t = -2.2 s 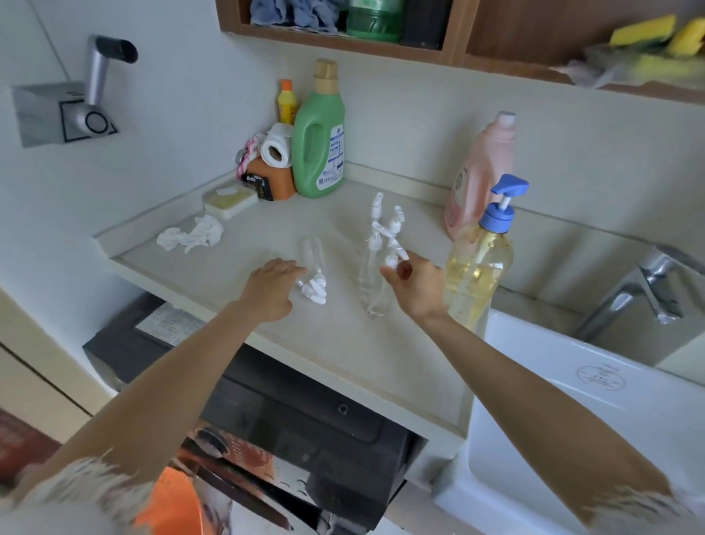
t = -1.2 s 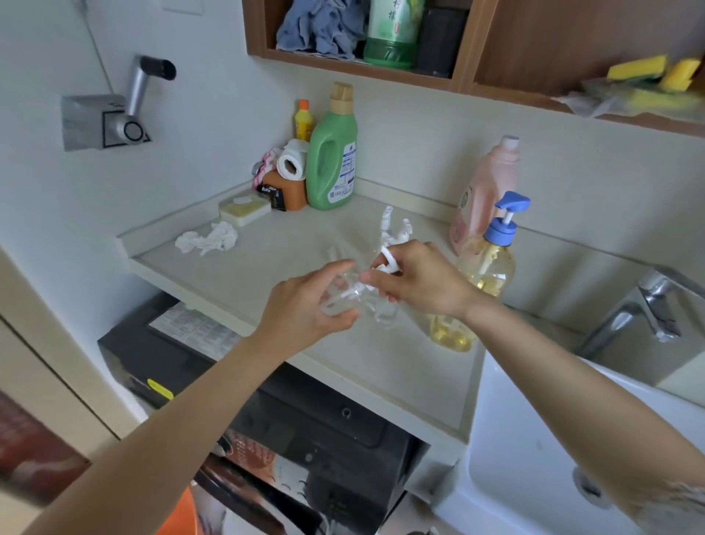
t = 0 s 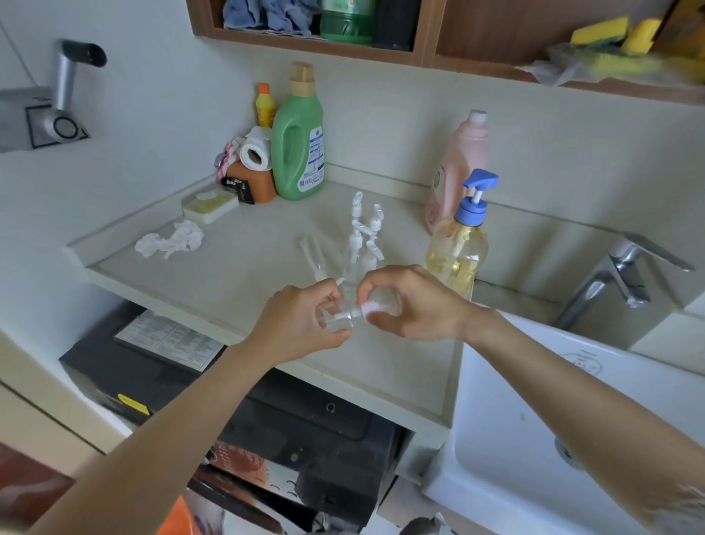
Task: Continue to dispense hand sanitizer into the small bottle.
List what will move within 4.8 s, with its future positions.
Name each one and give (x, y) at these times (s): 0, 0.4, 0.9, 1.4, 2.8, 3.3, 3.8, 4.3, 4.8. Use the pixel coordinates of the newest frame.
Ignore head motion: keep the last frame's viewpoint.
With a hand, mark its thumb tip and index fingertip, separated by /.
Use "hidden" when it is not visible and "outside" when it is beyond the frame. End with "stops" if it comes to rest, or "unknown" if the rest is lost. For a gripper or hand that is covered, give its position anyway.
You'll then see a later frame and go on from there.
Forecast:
small clear plastic bottle: (331, 315) (335, 318) (297, 294) (404, 222) (435, 209) (431, 207) (427, 219) (429, 214) (437, 206)
small white pump lid with tube: (369, 309) (373, 308) (417, 328) (405, 341) stops
yellow sanitizer bottle with blue pump: (455, 252) (455, 252) (455, 252) (455, 252) (455, 262) (450, 261) (445, 267) (446, 262) (459, 256)
left hand: (352, 333)/(339, 307) (355, 336)/(343, 309) (318, 305)/(305, 287) (418, 231)/(418, 221) (457, 225)/(450, 206) (448, 232)/(433, 206) (443, 234)/(438, 210) (447, 226)/(446, 202) (460, 219)/(448, 191)
right hand: (361, 309)/(357, 300) (361, 317)/(360, 298) (412, 335)/(410, 317) (509, 171)/(492, 159) (482, 199)/(470, 180) (482, 188)/(467, 178) (474, 203)/(459, 197) (484, 190)/(461, 184) (495, 173)/(473, 166)

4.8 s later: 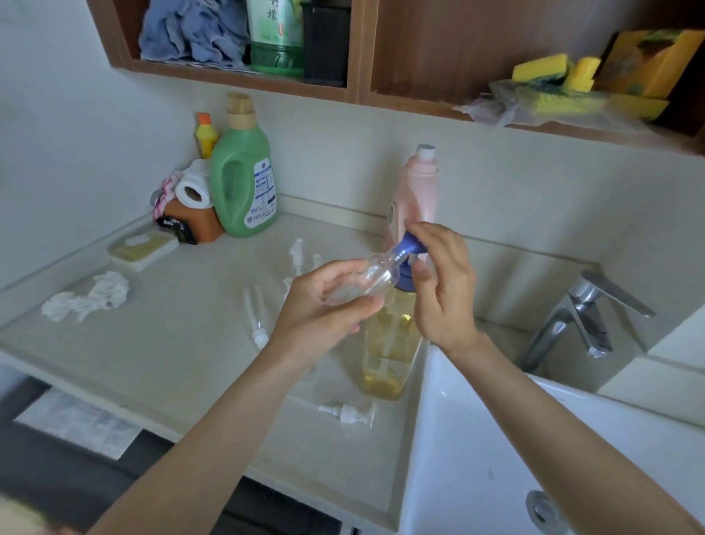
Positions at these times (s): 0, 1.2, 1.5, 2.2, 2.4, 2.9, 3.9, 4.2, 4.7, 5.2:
small clear plastic bottle: (361, 280) (365, 294) (371, 284) (371, 300) (374, 298) (366, 312) (364, 299) (366, 308) (373, 296) (364, 298)
yellow sanitizer bottle with blue pump: (392, 334) (412, 340) (417, 345) (404, 349) (404, 348) (397, 345) (401, 341) (399, 338) (411, 342) (411, 344)
left hand: (387, 298)/(375, 261) (384, 302)/(377, 283) (378, 294)/(370, 279) (376, 299)/(369, 291) (386, 298)/(373, 283) (377, 306)/(370, 295) (367, 284)/(371, 270) (362, 290)/(375, 282) (398, 297)/(378, 266) (397, 311)/(372, 269)
right hand: (424, 242)/(407, 225) (421, 271)/(395, 252) (427, 260)/(402, 231) (427, 268)/(402, 247) (424, 260)/(402, 237) (419, 266)/(394, 261) (421, 233)/(398, 229) (420, 258)/(393, 249) (429, 246)/(401, 233) (420, 264)/(396, 250)

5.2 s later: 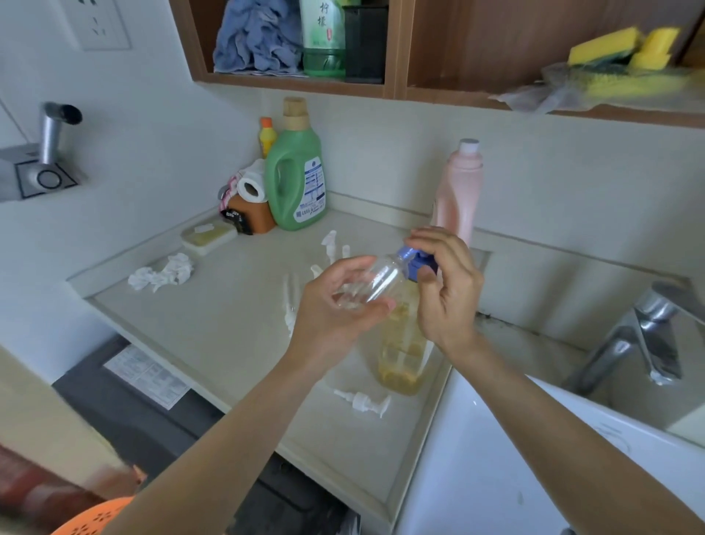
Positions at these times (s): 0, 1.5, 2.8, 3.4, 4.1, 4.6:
left hand: (400, 299)/(379, 257) (399, 288)/(385, 256) (399, 301)/(384, 268) (402, 302)/(381, 254) (400, 288)/(388, 256) (396, 296)/(368, 272)
right hand: (431, 256)/(410, 241) (427, 244)/(411, 236) (429, 258)/(406, 245) (425, 248)/(408, 237) (432, 245)/(413, 226) (431, 238)/(407, 226)

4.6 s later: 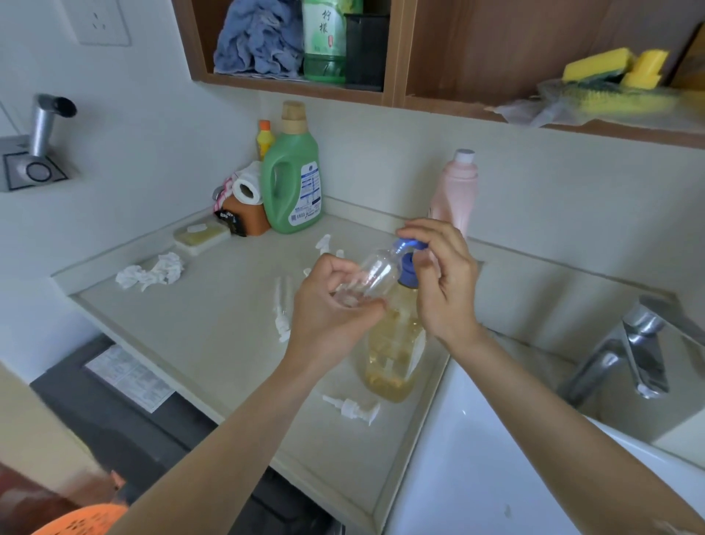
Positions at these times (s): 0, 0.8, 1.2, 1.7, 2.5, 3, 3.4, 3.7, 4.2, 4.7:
small clear plastic bottle: (366, 279) (364, 286) (361, 298) (366, 285) (366, 284) (360, 307) (331, 313) (321, 297) (273, 339) (354, 299)
yellow sanitizer bottle with blue pump: (397, 336) (397, 338) (394, 340) (398, 339) (398, 338) (392, 342) (381, 344) stops
left hand: (388, 301)/(361, 276) (385, 312)/(366, 272) (386, 314)/(367, 275) (390, 310)/(370, 276) (378, 298)/(370, 273) (364, 288)/(381, 301) (350, 319)/(356, 295) (335, 340)/(335, 295) (251, 378)/(315, 358) (365, 323)/(364, 304)
right hand: (425, 244)/(401, 232) (429, 248)/(404, 234) (424, 267)/(399, 251) (434, 242)/(409, 230) (433, 248)/(409, 232) (421, 271)/(400, 250) (402, 265)/(398, 240) (275, 292)/(310, 261) (282, 291)/(291, 233) (433, 234)/(429, 216)

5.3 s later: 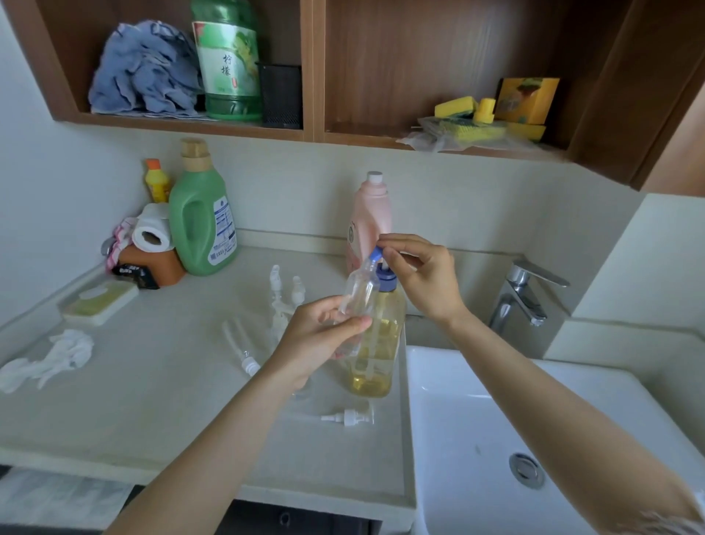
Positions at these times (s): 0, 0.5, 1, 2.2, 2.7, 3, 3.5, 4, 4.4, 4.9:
small clear plastic bottle: (358, 301) (356, 298) (352, 294) (348, 295) (349, 288) (347, 300) (351, 292) (352, 294) (351, 294) (349, 288)
left hand: (371, 318)/(368, 304) (368, 306)/(366, 287) (365, 299)/(355, 271) (363, 302)/(357, 274) (360, 296)/(355, 269) (362, 307)/(356, 281) (367, 304)/(357, 276) (364, 317)/(363, 310) (366, 316)/(363, 304) (365, 305)/(360, 280)
right hand: (387, 249)/(376, 245) (384, 266)/(377, 254) (389, 261)/(376, 250) (385, 260)/(369, 259) (396, 253)/(379, 247) (398, 280)/(376, 262) (398, 269)/(377, 251) (399, 259)/(376, 252) (393, 276)/(376, 257) (395, 257)/(373, 244)

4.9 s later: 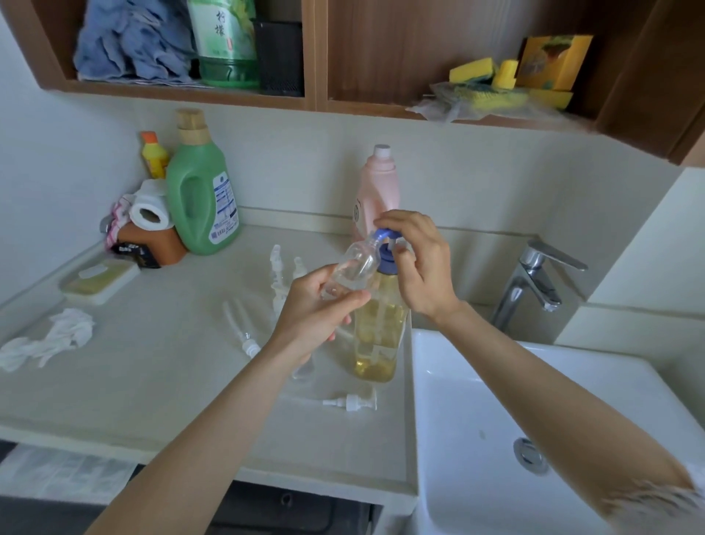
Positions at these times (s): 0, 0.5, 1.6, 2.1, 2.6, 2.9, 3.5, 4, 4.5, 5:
small clear plastic bottle: (351, 271) (347, 280) (349, 273) (350, 283) (352, 273) (350, 277) (347, 279) (354, 275) (348, 279) (328, 294)
left hand: (368, 290)/(364, 262) (368, 294)/(364, 275) (369, 289)/(365, 277) (367, 297)/(364, 276) (370, 287)/(367, 270) (365, 291)/(364, 282) (364, 293)/(360, 289) (372, 289)/(343, 279) (361, 282)/(356, 284) (348, 303)/(346, 299)
right hand: (402, 238)/(379, 224) (394, 253)/(372, 242) (394, 240)/(379, 224) (391, 268)/(372, 242) (388, 242)/(376, 233) (393, 256)/(372, 240) (390, 263)/(372, 241) (394, 249)/(378, 232) (392, 251)/(375, 230) (418, 233)/(405, 210)

